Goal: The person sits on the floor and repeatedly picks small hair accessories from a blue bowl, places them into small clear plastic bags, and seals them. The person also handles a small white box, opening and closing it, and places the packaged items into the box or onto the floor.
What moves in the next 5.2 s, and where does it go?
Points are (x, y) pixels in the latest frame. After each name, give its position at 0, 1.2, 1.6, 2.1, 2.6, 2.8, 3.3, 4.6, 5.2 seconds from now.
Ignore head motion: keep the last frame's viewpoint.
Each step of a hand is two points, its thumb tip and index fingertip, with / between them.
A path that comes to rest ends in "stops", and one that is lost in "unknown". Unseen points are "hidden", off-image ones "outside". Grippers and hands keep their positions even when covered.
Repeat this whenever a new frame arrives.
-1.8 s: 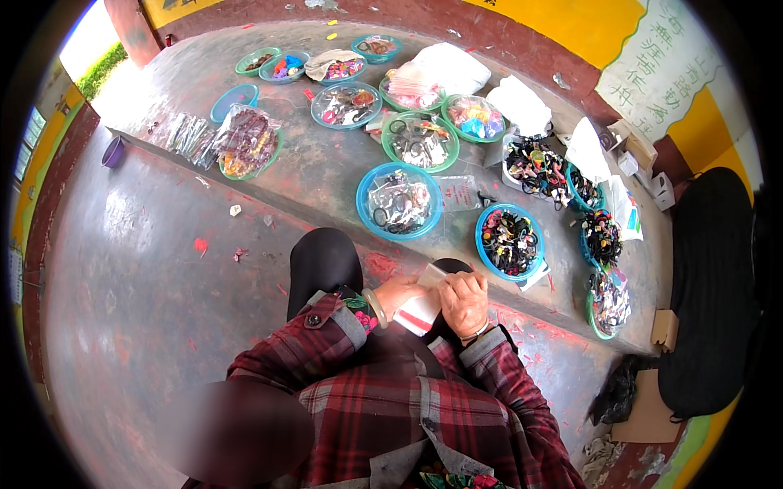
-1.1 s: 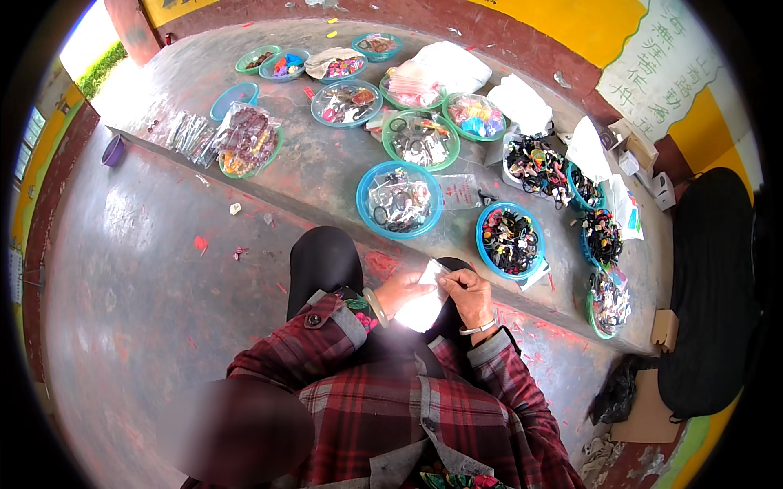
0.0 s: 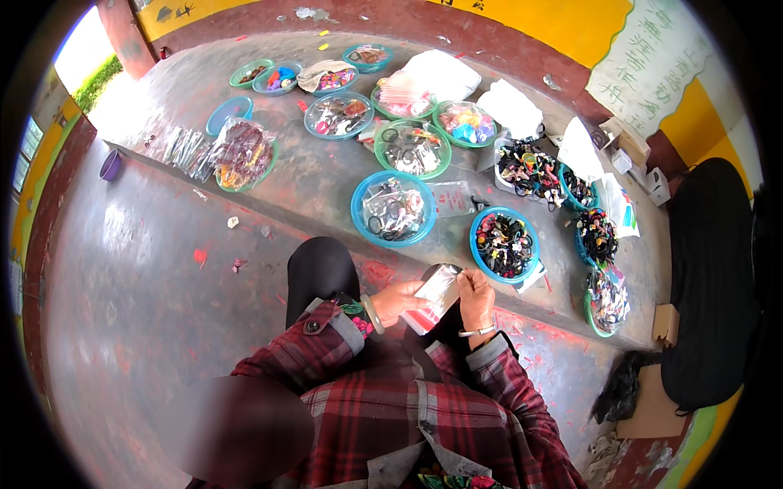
stack of clear plastic bags with red strip: (431, 301) (437, 248) (450, 239) (442, 239) stops
small clear plastic bag: (428, 295) (400, 281) (400, 286) (439, 246) (434, 263) (430, 262) (420, 275) (431, 285) (427, 278)
left hand: (430, 303)/(439, 296) (399, 268)/(404, 261) (399, 268)/(406, 265) (401, 256)/(412, 254) (411, 265)/(417, 266) (407, 262)/(412, 266) (398, 255)/(406, 262) (423, 285)/(425, 288) (416, 278)/(420, 279)
right hand: (460, 275)/(460, 279) (444, 260)/(444, 263) (457, 244)/(460, 256) (475, 239)/(468, 244) (463, 263)/(457, 265) (461, 271)/(475, 254) (443, 272)/(438, 272) (432, 291)/(437, 289) (430, 287)/(432, 290)

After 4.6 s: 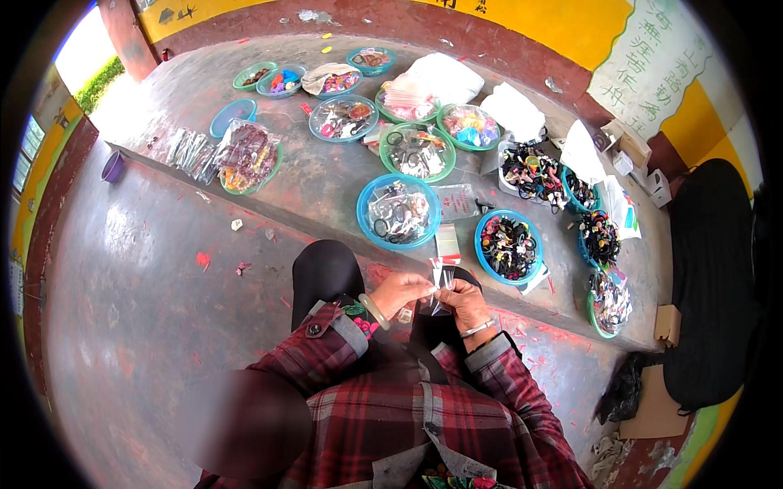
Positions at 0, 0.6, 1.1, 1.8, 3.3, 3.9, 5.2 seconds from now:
left hand: (430, 287)/(432, 290) (423, 280)/(427, 282) (421, 276)/(422, 274) (424, 280)/(430, 283) (426, 284)/(427, 287) (424, 279)/(427, 281) (426, 288)/(440, 276)
right hand: (438, 293)/(443, 291) (437, 289)/(439, 292) (439, 287)/(444, 291) (441, 286)/(443, 282) (447, 277)/(446, 281) (460, 271)/(457, 274) (446, 285)/(447, 280)

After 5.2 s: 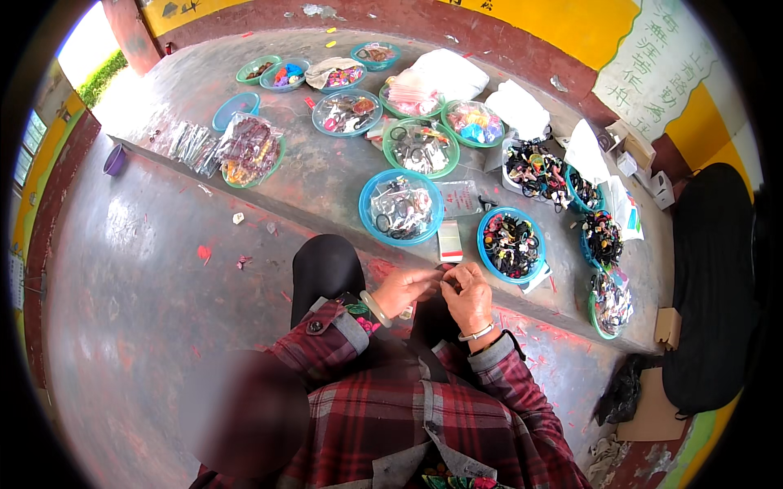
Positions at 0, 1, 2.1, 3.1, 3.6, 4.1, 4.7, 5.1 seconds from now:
left hand: (428, 285)/(441, 273) (420, 273)/(422, 272) (425, 277)/(437, 272) (428, 279)/(441, 263) (423, 274)/(431, 267) (423, 273)/(430, 268) (423, 273)/(430, 266) (418, 268)/(422, 258)
right hand: (448, 282)/(449, 277) (455, 275)/(448, 274) (450, 285)/(435, 284) (457, 281)/(436, 285) (464, 281)/(441, 274) (462, 281)/(440, 278) stops

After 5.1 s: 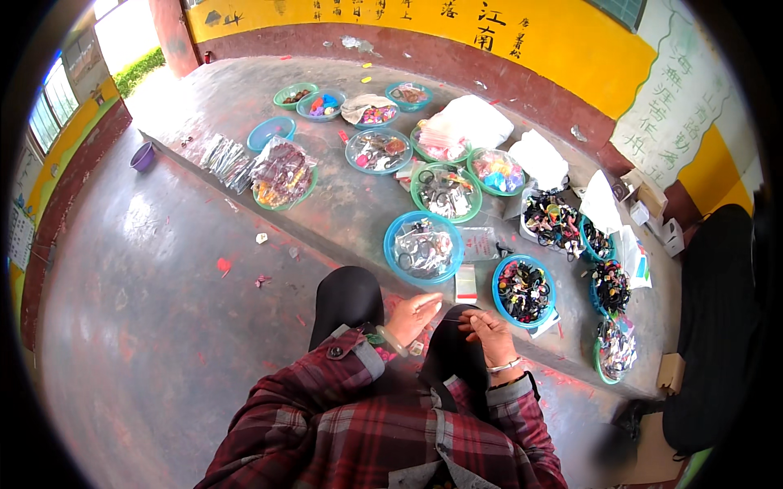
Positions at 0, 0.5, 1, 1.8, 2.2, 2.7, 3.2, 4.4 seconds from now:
right hand: (471, 321)/(464, 316) (442, 327)/(442, 324) (451, 321)/(445, 314) (444, 324)/(441, 313) (443, 325)/(442, 314) (532, 316)/(530, 314) (532, 297)/(536, 297) (545, 298)/(546, 296)

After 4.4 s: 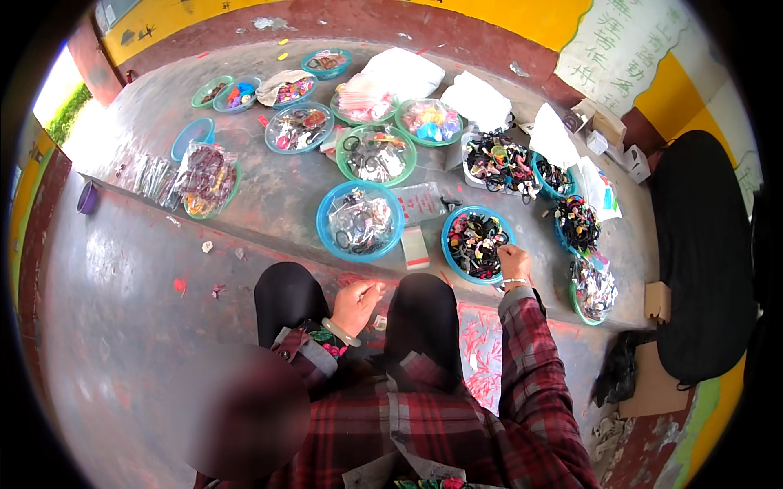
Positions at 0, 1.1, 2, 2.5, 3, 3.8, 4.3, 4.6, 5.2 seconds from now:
small clear plastic bag: (383, 292) (384, 293) (395, 304) (393, 319) (392, 311) (396, 326) (395, 309) (395, 307) (390, 302)
black hair tie with yellow and white charms: hidden (502, 251) (414, 275) (411, 281) (405, 288) (413, 304) (401, 285) (397, 282) (406, 285)
small tangle of black hair ties: hidden (503, 253) (437, 275) (430, 284) (428, 291) (435, 290) (448, 273) (497, 253) hidden
left hand: (376, 289)/(381, 286) (376, 290)/(381, 288) (385, 292)/(396, 292) (377, 293)/(392, 287) (376, 293)/(390, 289) (375, 302)/(386, 301) (363, 287)/(377, 284) (361, 285)/(371, 285) (368, 289)/(378, 286)
right hand: (504, 248)/(505, 246) (505, 243)/(503, 246) (463, 258)/(451, 266) (451, 268)/(441, 277) (444, 274)/(436, 279) (448, 270)/(438, 272) (473, 259)/(452, 261) (498, 248)/(498, 238) (409, 291)/(404, 280)

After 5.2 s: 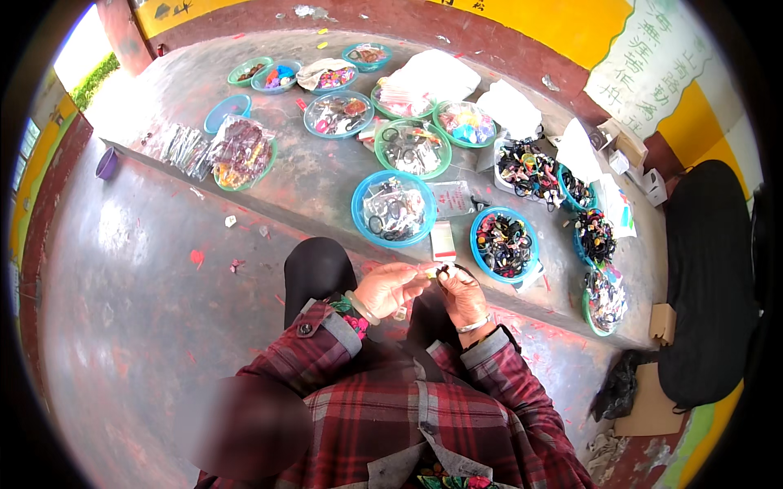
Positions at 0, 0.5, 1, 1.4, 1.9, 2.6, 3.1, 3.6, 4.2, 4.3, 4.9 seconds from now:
black hair tie with yellow and white charms: (442, 270) (469, 281) (429, 301) (428, 303) (426, 301) (427, 298) (427, 298) (431, 299) (427, 298) (426, 298) (446, 294)
left hand: (406, 270)/(417, 268) (414, 273)/(421, 274) (419, 278)/(422, 275) (418, 279)/(422, 275) (418, 278)/(429, 272) (421, 282)/(427, 272) (422, 285)/(428, 275) (422, 284)/(429, 273) (417, 278)/(427, 268) (414, 276)/(424, 266) (409, 271)/(412, 266)
right hand: (444, 277)/(440, 266) (479, 266)/(468, 263) (434, 303)/(428, 300) (434, 304)/(429, 301) (430, 304)/(428, 301) (432, 299)/(428, 296) (433, 303)/(429, 300) (435, 303)/(430, 298) (431, 301)/(426, 296) (431, 300)/(426, 295) (446, 290)/(438, 278)

